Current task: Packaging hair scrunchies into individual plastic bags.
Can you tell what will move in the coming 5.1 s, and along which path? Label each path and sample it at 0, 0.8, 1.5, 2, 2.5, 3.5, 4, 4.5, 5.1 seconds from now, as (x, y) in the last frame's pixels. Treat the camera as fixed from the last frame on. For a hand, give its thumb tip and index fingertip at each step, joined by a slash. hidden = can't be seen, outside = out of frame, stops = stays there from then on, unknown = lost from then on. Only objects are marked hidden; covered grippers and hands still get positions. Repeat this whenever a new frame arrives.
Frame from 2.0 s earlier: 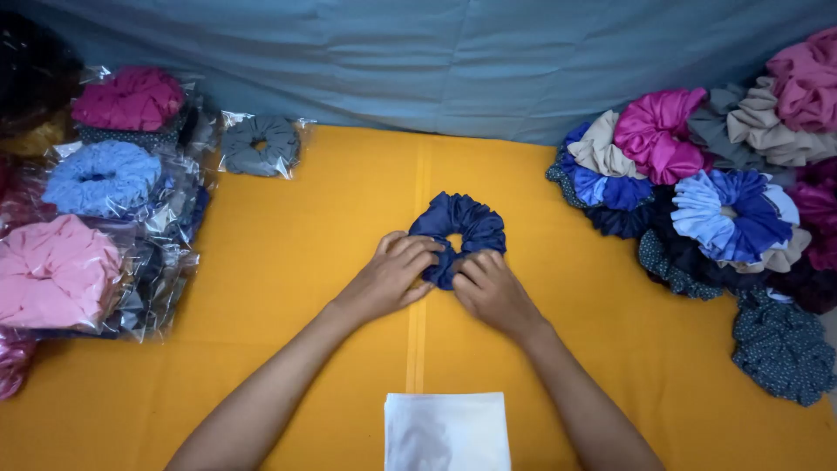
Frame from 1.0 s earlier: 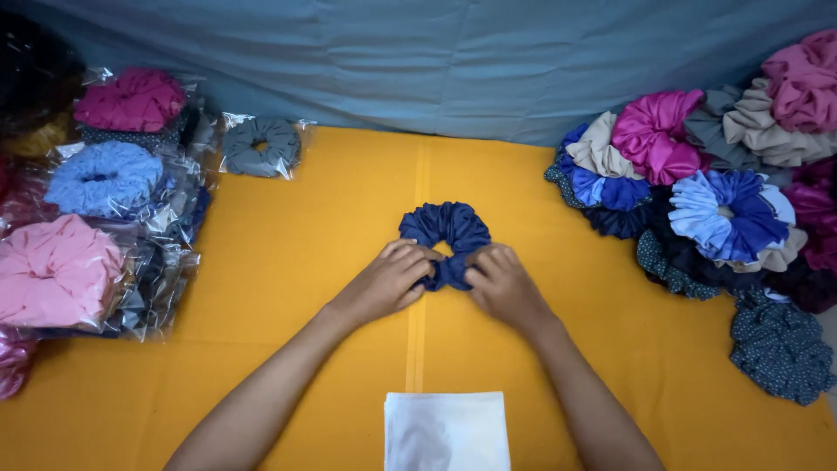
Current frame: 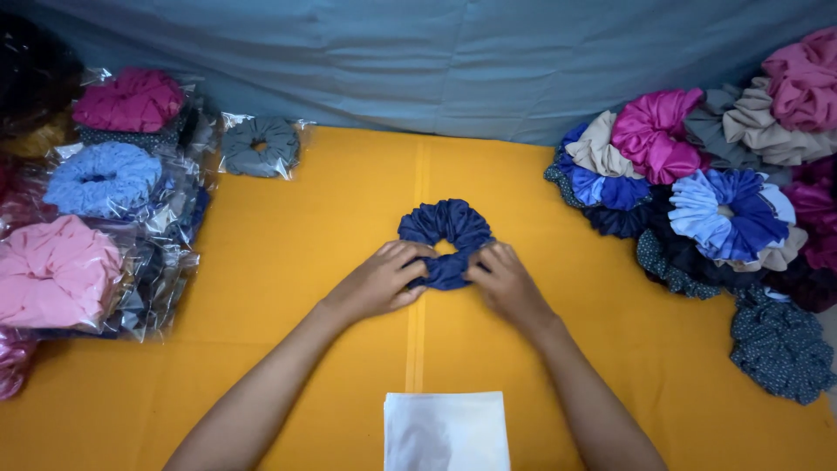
navy blue scrunchie: (445, 243) (447, 241) (443, 241) (445, 240) (447, 242) (450, 246) (453, 252) (450, 264) (454, 272)
left hand: (423, 288)/(422, 275) (436, 294)/(433, 269) (426, 283)/(436, 264) (420, 283)/(426, 271) (437, 285)/(428, 276) (440, 290)/(445, 279) (428, 261)/(431, 260) (424, 299)/(435, 272) (448, 305)/(444, 291)
right hand: (480, 274)/(471, 278) (450, 277)/(452, 271) (439, 300)/(454, 269) (480, 275)/(474, 276) (441, 288)/(450, 270) (456, 286)/(450, 249) (484, 257)/(464, 230) (450, 300)/(445, 251) (459, 287)/(445, 247)

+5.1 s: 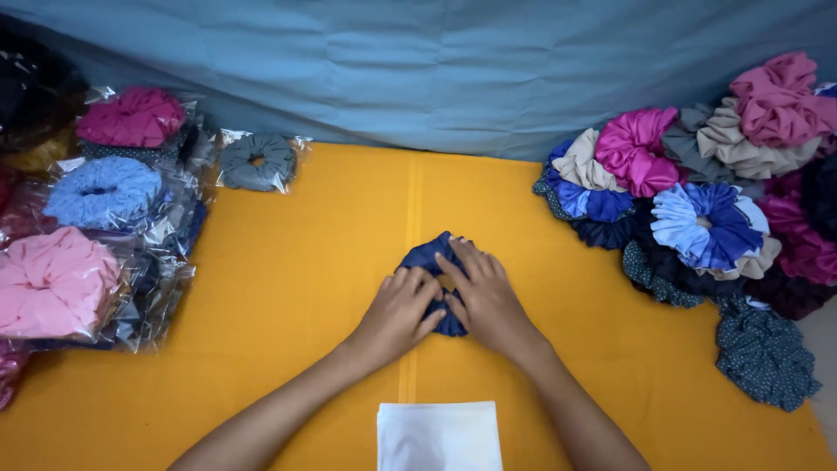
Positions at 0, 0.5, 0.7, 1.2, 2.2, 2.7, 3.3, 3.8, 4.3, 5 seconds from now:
navy blue scrunchie: (443, 281) (441, 273) (439, 273) (439, 273) (447, 285) (479, 315) (516, 350) (444, 355) (444, 353) (450, 329)
clear plastic bag: hidden hidden hidden (439, 439) (437, 343) (420, 274) (436, 270) (428, 268) (425, 261) (439, 250)
left hand: (439, 314)/(434, 300) (432, 314)/(404, 280) (432, 352)/(425, 335) (414, 406)/(423, 390) (402, 289)/(428, 269) (402, 231)/(418, 217) (428, 259)/(430, 248) (424, 310)/(421, 304) (427, 300)/(433, 296) (431, 301)/(454, 287)
right hand: (449, 296)/(435, 257) (453, 326)/(456, 274) (478, 415)/(463, 380) (477, 404)/(481, 404) (449, 281)/(424, 245) (483, 296)/(463, 275) (522, 335)/(510, 320) (446, 337)/(426, 316) (440, 335)/(424, 315) (454, 313)/(455, 297)

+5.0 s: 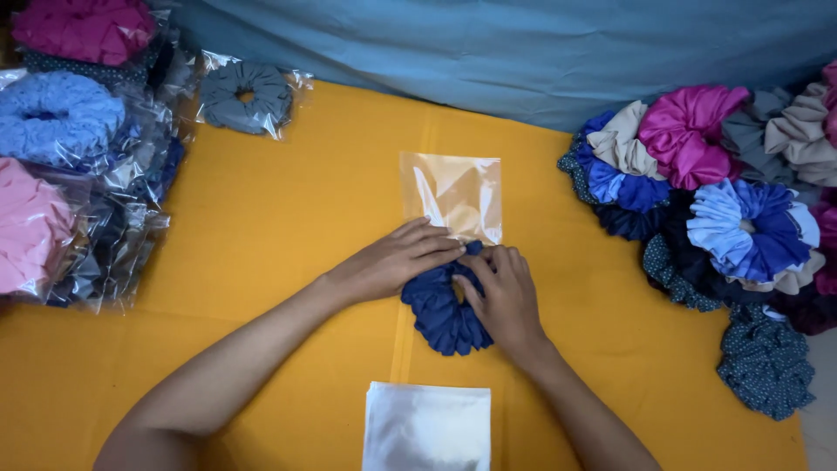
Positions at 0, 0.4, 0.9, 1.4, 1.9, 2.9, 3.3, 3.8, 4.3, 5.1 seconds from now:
navy blue scrunchie: (452, 296) (459, 279) (458, 264) (456, 246) (455, 243) (453, 227) (454, 230) (451, 225) (460, 238) (465, 234)
clear plastic bag: (451, 209) (451, 200) (461, 192) (460, 193) (458, 195) (451, 193) (452, 195) (446, 190) (460, 197) (467, 203)
left hand: (435, 264)/(463, 252) (430, 257)/(469, 244) (418, 226)/(419, 212) (428, 224)/(427, 209) (427, 238)/(422, 212) (427, 230)/(436, 199) (429, 235)/(440, 203) (429, 236)/(442, 205) stops
right hand: (458, 279)/(462, 262) (459, 263)/(478, 243) (466, 248)/(485, 226) (463, 231)/(491, 214) (440, 268)/(435, 241) (462, 258)/(450, 223) (464, 239)/(478, 228) (472, 206)/(477, 206) (499, 236)/(484, 217) (459, 268)/(457, 224)

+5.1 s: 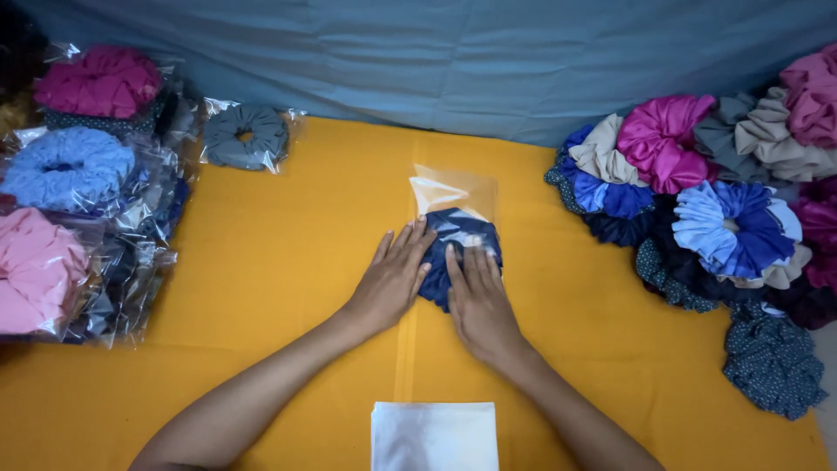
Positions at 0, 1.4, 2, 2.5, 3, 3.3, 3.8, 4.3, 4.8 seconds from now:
navy blue scrunchie: (456, 256) (453, 250) (447, 222) (446, 221) (445, 213) stops
left hand: (425, 264)/(435, 234) (452, 355)/(447, 309) stops
right hand: (453, 289)/(448, 248) (456, 289)/(446, 242) (437, 254)/(441, 210) (426, 256)/(431, 214) (427, 236)/(430, 197) (428, 234)/(428, 188) (425, 232)/(414, 192) (411, 231)/(411, 201) (409, 232)/(410, 196)

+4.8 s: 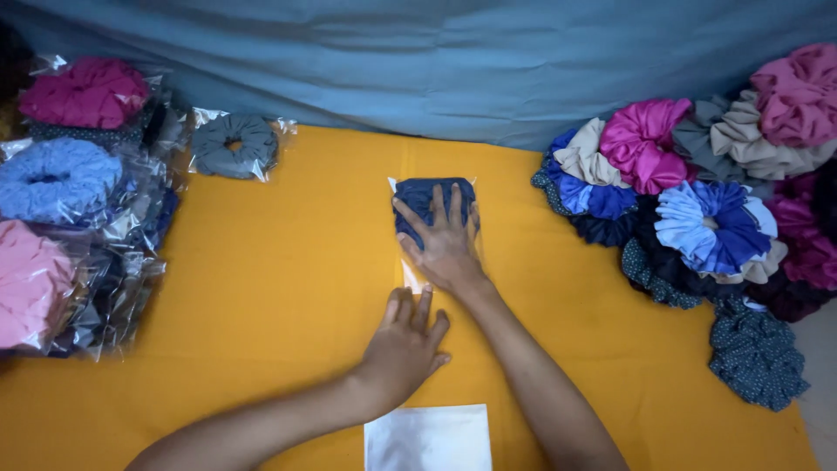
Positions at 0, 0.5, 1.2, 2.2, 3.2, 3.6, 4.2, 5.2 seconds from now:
clear plastic bag: (437, 232) (438, 232) (446, 235) (443, 232) (444, 232) (443, 231) (445, 220) (445, 217)
left hand: (447, 355)/(435, 313) (465, 203)/(470, 193) (456, 205)/(472, 199) (460, 238)/(478, 231) (458, 252)/(481, 237) (456, 253)/(477, 237) (452, 263)/(450, 247) (409, 248)/(402, 231)
right hand: (399, 237)/(399, 200) (403, 240)/(406, 217) (422, 283)/(428, 243) (424, 279)/(427, 255) (495, 272)/(487, 257) (490, 277)/(481, 264) (482, 258)/(481, 252) (487, 249)/(498, 235)

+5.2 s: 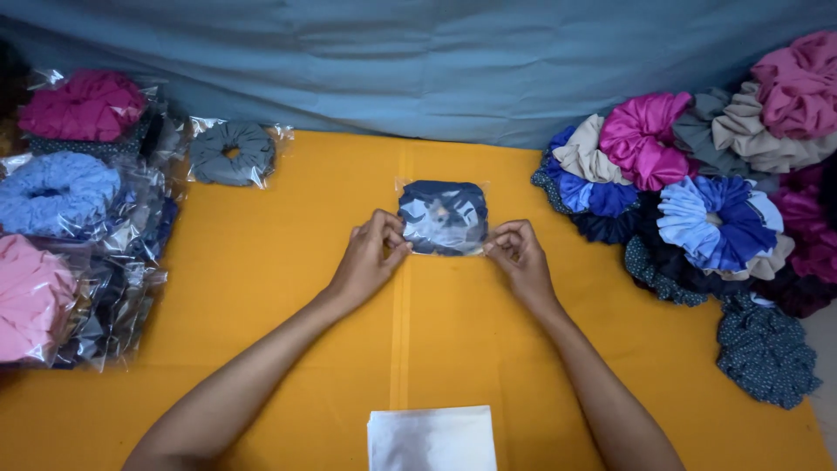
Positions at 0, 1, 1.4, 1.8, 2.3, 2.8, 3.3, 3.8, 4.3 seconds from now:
clear plastic bag: (443, 217) (443, 215) (448, 201) (440, 226) stops
left hand: (408, 249)/(401, 232) (404, 253)/(417, 226) (416, 208)/(412, 193) (414, 205)/(394, 179) (445, 220)/(443, 183) (434, 219)/(428, 184) stops
right hand: (486, 248)/(497, 234) (481, 263)/(476, 223) (483, 212)/(485, 200) (470, 208)/(476, 203) (465, 211)/(473, 200) (467, 209)/(477, 200) (471, 205)/(489, 192) (440, 233)/(448, 198) (442, 235)/(447, 199)

